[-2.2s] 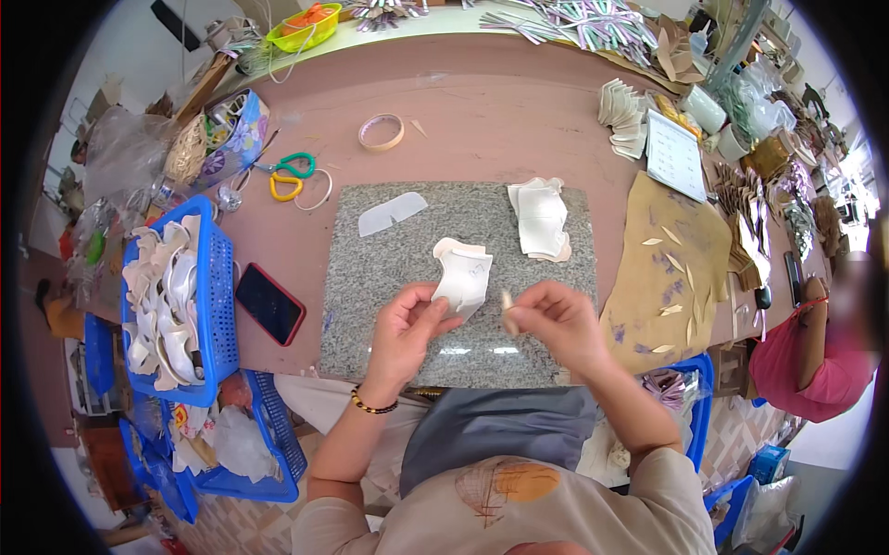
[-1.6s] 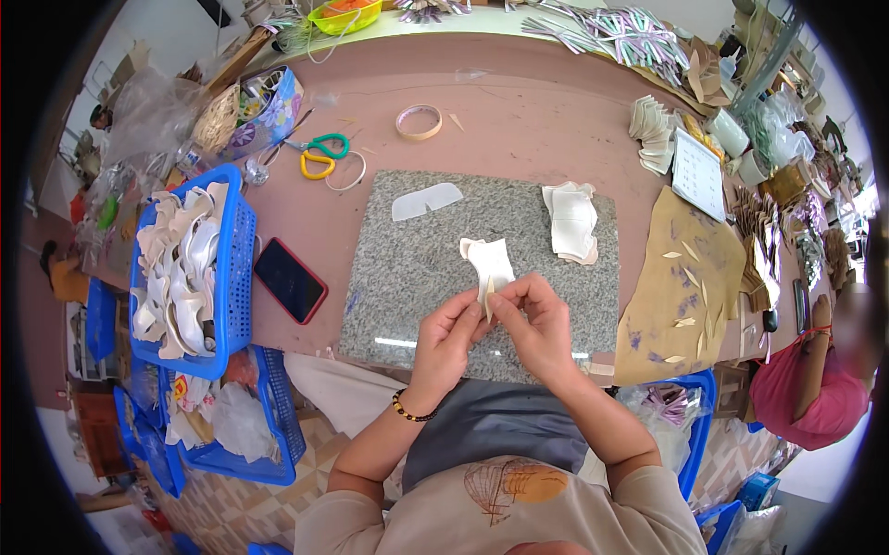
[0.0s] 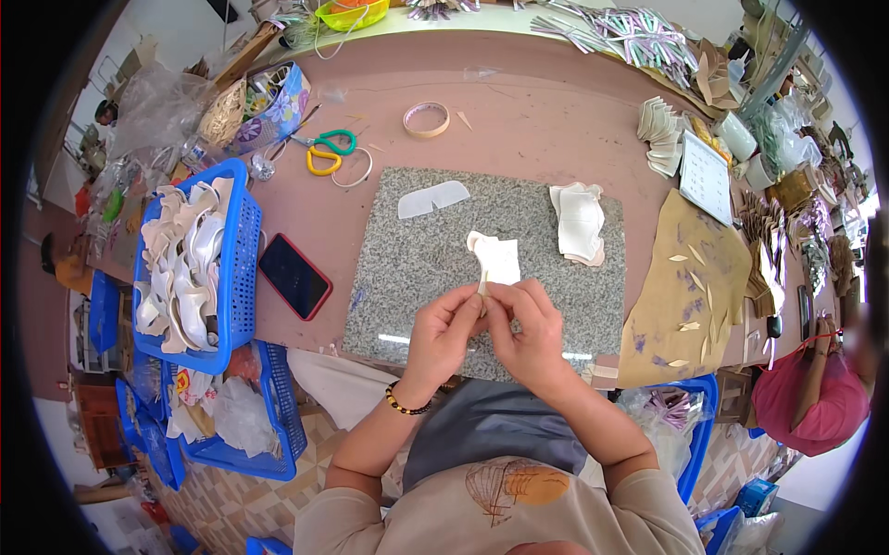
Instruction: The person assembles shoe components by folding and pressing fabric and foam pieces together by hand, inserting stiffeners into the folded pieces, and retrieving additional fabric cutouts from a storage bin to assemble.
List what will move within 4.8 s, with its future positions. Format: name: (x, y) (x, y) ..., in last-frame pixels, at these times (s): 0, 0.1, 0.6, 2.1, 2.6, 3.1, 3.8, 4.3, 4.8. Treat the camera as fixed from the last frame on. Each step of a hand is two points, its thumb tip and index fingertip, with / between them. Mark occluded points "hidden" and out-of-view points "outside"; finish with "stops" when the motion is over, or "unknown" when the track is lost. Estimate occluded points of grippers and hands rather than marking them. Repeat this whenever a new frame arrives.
white and beige shoe heel piece: (495, 264) (492, 264) (483, 266) (455, 339) (404, 283) (412, 234) (381, 278) (453, 248) (457, 245)
small leaf-shaped foam pad: (483, 287) (480, 293) (475, 291) hidden (423, 300) hidden hidden hidden hidden
translucent notched heel stiffener: (433, 198) (433, 198) (433, 198) (433, 198) (430, 205) (467, 267) (497, 267) (472, 293) (467, 293)
left hand: (474, 302)/(489, 288) (475, 303)/(493, 286) (476, 309)/(486, 283) (439, 358)/(432, 341) (401, 314)/(396, 308) (441, 286)/(437, 273) (401, 350)/(401, 325) (444, 305)/(438, 263) (442, 306)/(442, 268)
right hand: (492, 303)/(492, 290) (491, 301)/(491, 288) (488, 302)/(485, 288) (468, 334)/(458, 319) (452, 200)/(448, 188) (477, 278)/(482, 267) (502, 280)/(510, 274) (478, 311)/(485, 307) (472, 308)/(486, 306)

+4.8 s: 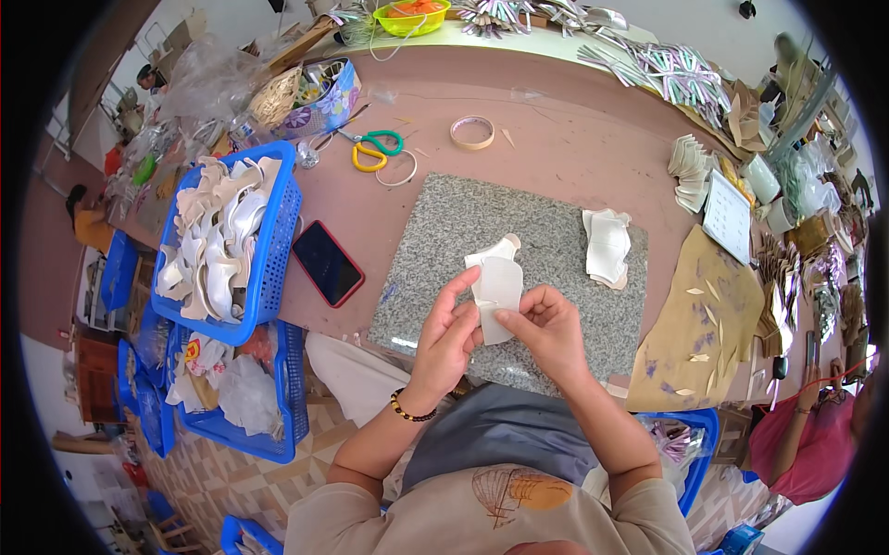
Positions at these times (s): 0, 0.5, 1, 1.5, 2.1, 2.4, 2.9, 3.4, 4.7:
white and beige shoe heel piece: (493, 253) (494, 259) (499, 266) (498, 270) (474, 344) (470, 300) (478, 298) (471, 302) (482, 305)
small leaf-shaped foam pad: hidden hidden (506, 283) (512, 285) (490, 309) (479, 322) hidden hidden hidden
translucent notched heel stiffener: (499, 298) (480, 286) (480, 289) (486, 286) (472, 329) (509, 324) (503, 330) (497, 311) (500, 303)
left hand: (473, 308)/(476, 273) (463, 296)/(461, 264) (459, 297)/(463, 267) (470, 299)/(473, 266) (463, 337)/(473, 289) (457, 317)/(464, 280) (490, 324)/(492, 289) (498, 317)/(490, 301) (501, 307)/(490, 298)
right hand: (500, 314)/(513, 313) (498, 316)/(510, 315) (498, 316)/(505, 319) (500, 314)/(508, 316) (517, 348)/(519, 331) (515, 327)/(522, 322) (512, 344)/(517, 345) (513, 338)/(518, 341) (520, 324)/(529, 327)

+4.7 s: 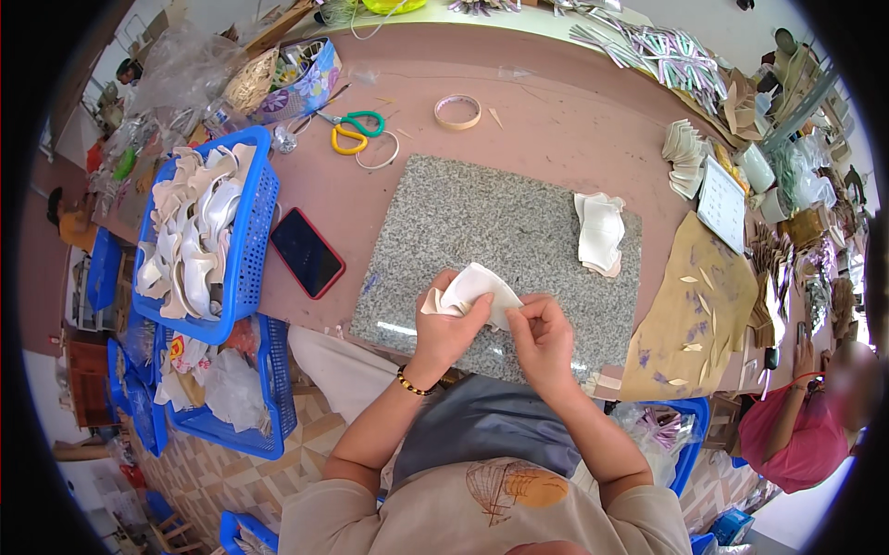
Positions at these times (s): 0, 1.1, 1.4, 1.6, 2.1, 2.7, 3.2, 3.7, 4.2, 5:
white and beige shoe heel piece: (469, 294) (494, 324) (490, 321) (490, 322) (476, 322) (505, 325) (488, 298) (486, 279) (471, 273) (475, 270)
translucent notched heel stiffener: (489, 294) (513, 323) hidden hidden hidden hidden hidden hidden hidden hidden
left hand: (489, 296)/(477, 287) (485, 336)/(496, 310) (490, 330)/(489, 310) (495, 311)/(478, 303) (479, 336)/(464, 324) (485, 315)/(503, 302) (480, 325)/(481, 313) (501, 303)/(502, 297) (517, 303)/(516, 295) (523, 301)/(523, 298)
right hand: (510, 313)/(519, 316) (504, 323)/(501, 313) (512, 323)/(511, 306) (518, 330)/(516, 313) (513, 320)/(506, 281) (536, 323)/(535, 293) (530, 308)/(531, 273) (527, 316)/(518, 306) (534, 312)/(537, 306) (541, 306)/(555, 320)

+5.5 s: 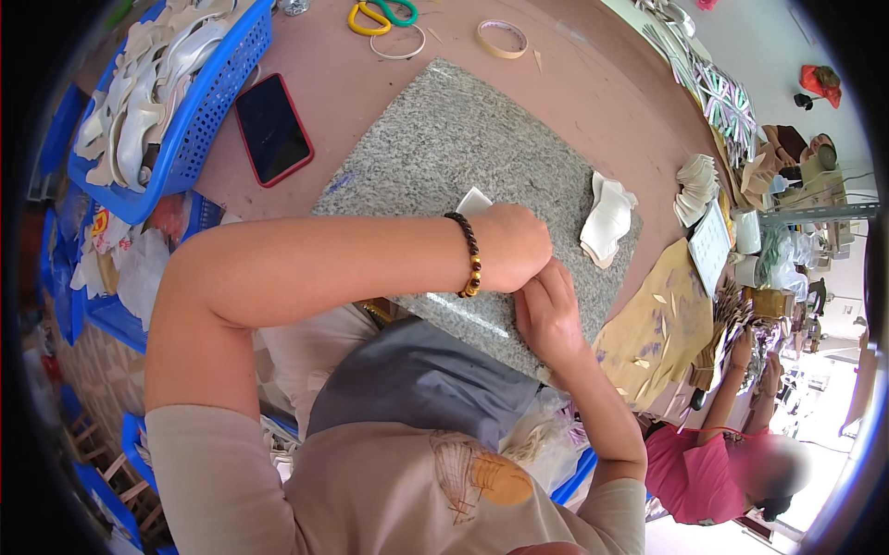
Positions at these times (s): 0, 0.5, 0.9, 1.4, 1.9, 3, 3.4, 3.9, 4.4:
white and beige shoe heel piece: (474, 203) (473, 202) (475, 200) (463, 190) (507, 233) (489, 207) (481, 201) (483, 201) (490, 206)
left hand: (514, 268)/(510, 262) (506, 266)/(508, 256) (504, 262)/(506, 256) (491, 250)/(492, 246) (474, 226)/(476, 218) (455, 206)/(448, 192) (447, 200)/(437, 190) (442, 201)/(431, 185) (446, 218)/(442, 195)
right hand: (519, 290)/(518, 273) (508, 285)/(516, 274) (510, 289)/(514, 271) (490, 300)/(502, 264) (481, 289)/(491, 249) (465, 257)/(469, 222) (462, 251)/(463, 217) (450, 251)/(456, 223) (464, 251)/(463, 231)

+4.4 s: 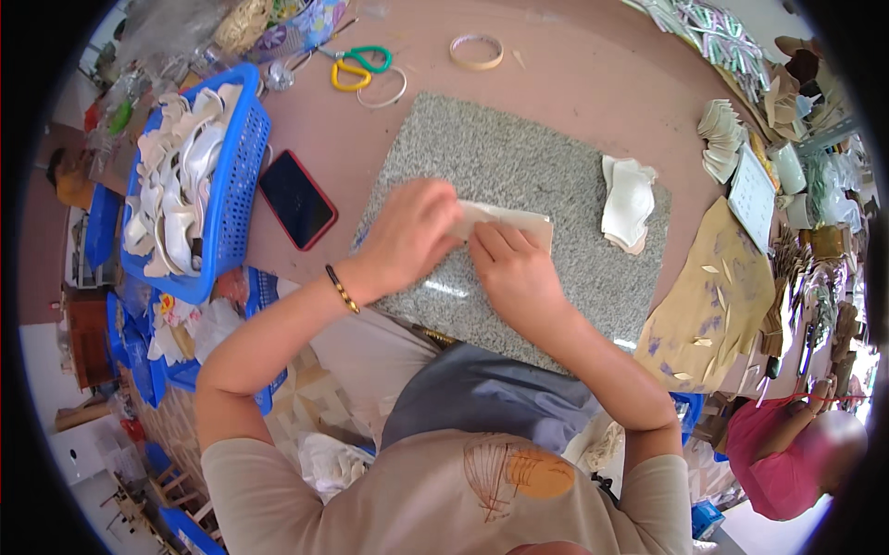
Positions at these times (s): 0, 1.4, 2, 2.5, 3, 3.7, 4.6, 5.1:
white and beige shoe heel piece: (500, 221) (484, 283) (533, 328) (557, 327) (422, 200) hidden hidden hidden
clear plastic bag of foam pads: hidden hidden hidden hidden hidden (616, 432) (633, 471) (650, 463)
left hand: (461, 243)/(450, 224) (446, 273)/(469, 259) (516, 346)/(529, 331) (529, 339)/(540, 335) (379, 225)/(379, 210) (288, 91)/(291, 68) (552, 421)/(575, 411) (546, 423)/(576, 424)
right hand: (488, 269)/(483, 250) (523, 305)/(514, 293) (537, 329)/(530, 322) (583, 323)/(563, 324) (618, 338)/(626, 323) (602, 443)/(615, 442) (639, 485)/(643, 485) (625, 471)/(639, 482)

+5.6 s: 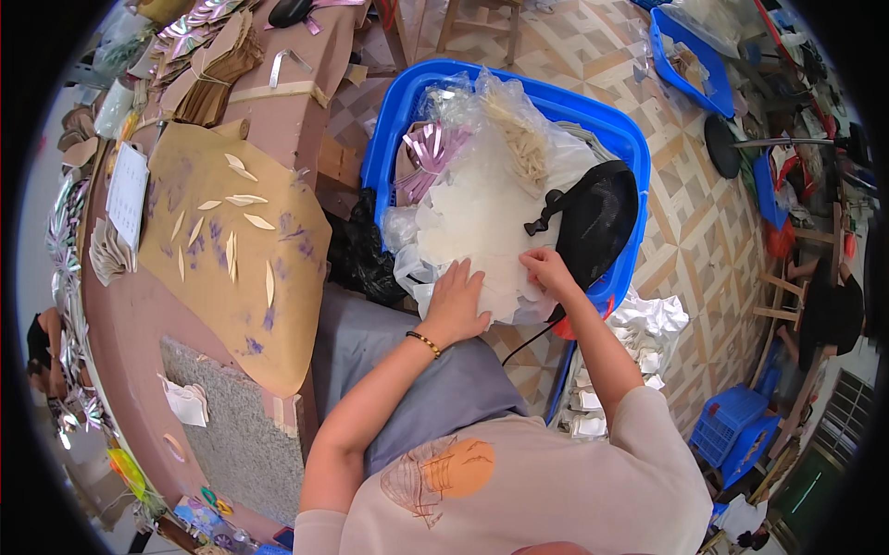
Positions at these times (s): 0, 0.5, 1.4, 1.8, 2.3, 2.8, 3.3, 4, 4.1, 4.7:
clear plastic bag of foam pads: (517, 136) (517, 136) (517, 136) (517, 136) (559, 142) (557, 137) (571, 146) (558, 172) (558, 182) (555, 181)
bunch of translucent white stiffener cutouts: (479, 222) (479, 222) (494, 224) (491, 264) (419, 429) hidden hidden hidden hidden hidden
left hand: (483, 320)/(479, 277) (505, 305)/(491, 260) (491, 253)/(497, 247) (461, 264)/(465, 262) (382, 365)/(394, 344) unknown
right hand: (521, 259)/(523, 257) (520, 264)/(525, 258) (519, 264)/(531, 246) (516, 266)/(518, 245) (552, 178)/(577, 155) (550, 142)/(586, 145) (554, 162)/(570, 149) (546, 197)/(576, 181) (518, 207)/(548, 177) (523, 202)/(530, 168)

